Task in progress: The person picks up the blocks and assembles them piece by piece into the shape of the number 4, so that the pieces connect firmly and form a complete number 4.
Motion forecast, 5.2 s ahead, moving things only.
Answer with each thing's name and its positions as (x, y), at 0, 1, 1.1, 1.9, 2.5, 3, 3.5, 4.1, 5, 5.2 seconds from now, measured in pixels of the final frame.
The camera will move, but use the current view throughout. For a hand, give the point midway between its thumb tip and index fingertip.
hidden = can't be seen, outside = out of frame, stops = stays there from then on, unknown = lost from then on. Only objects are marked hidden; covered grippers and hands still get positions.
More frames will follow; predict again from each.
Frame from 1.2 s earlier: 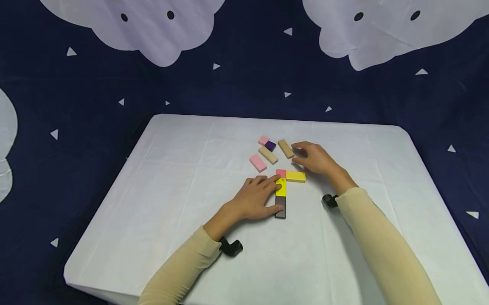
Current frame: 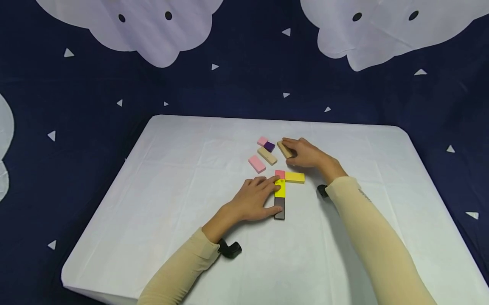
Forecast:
long natural wood block: (285, 150) (284, 154) (284, 154) (284, 155) (283, 156) (283, 157) (281, 157) stops
right hand: (285, 151) (284, 154) (285, 154) (284, 155) (283, 155) (281, 156) (280, 156) (282, 164) stops

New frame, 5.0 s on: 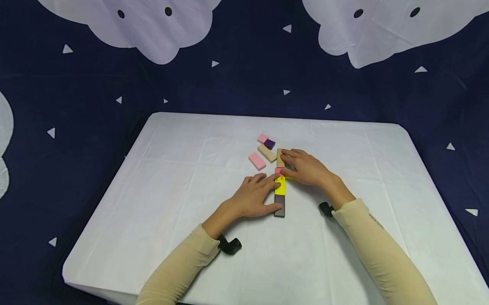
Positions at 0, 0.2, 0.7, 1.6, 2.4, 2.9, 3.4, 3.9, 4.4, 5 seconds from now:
right hand: (281, 164) (281, 164) (281, 164) (285, 172) (281, 186) unknown

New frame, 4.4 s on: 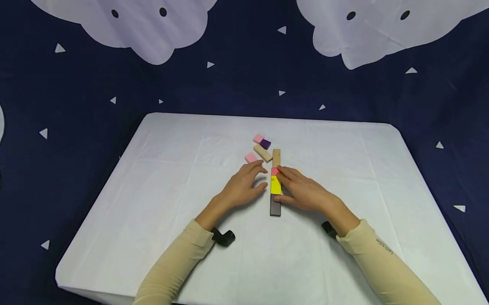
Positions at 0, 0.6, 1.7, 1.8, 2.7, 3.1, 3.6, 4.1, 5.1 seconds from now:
long pink block: (251, 159) (251, 159) (251, 159) (251, 159) (254, 162) (254, 162) (255, 165) (256, 166) (260, 169)
left hand: (267, 179) (267, 179) (261, 168) (259, 167) (259, 168) (258, 167) (257, 167) (254, 164) (258, 169)

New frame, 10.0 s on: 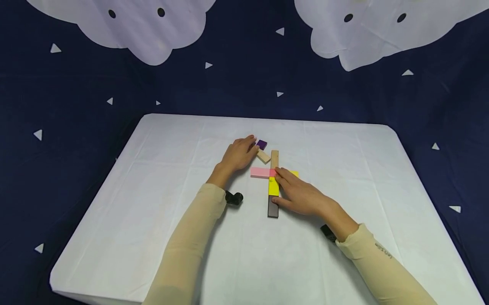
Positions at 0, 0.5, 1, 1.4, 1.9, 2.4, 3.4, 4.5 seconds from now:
small pink square block: (254, 140) (249, 145) (247, 147) (245, 148) (244, 150) (244, 156) (244, 170) (245, 171)
left hand: (257, 142) (249, 146) (249, 146) (249, 148) (248, 150) (249, 157) (248, 171) (249, 173)

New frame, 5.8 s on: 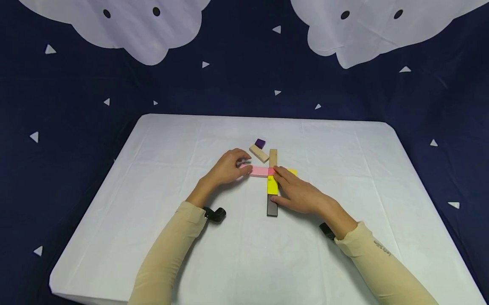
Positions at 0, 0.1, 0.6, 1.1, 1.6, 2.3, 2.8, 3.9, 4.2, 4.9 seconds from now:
long natural wood block: (259, 153) (259, 153) (260, 154) (258, 153) (257, 154) (252, 152) (251, 152) (247, 155) stops
left hand: (251, 163) (252, 158) stops

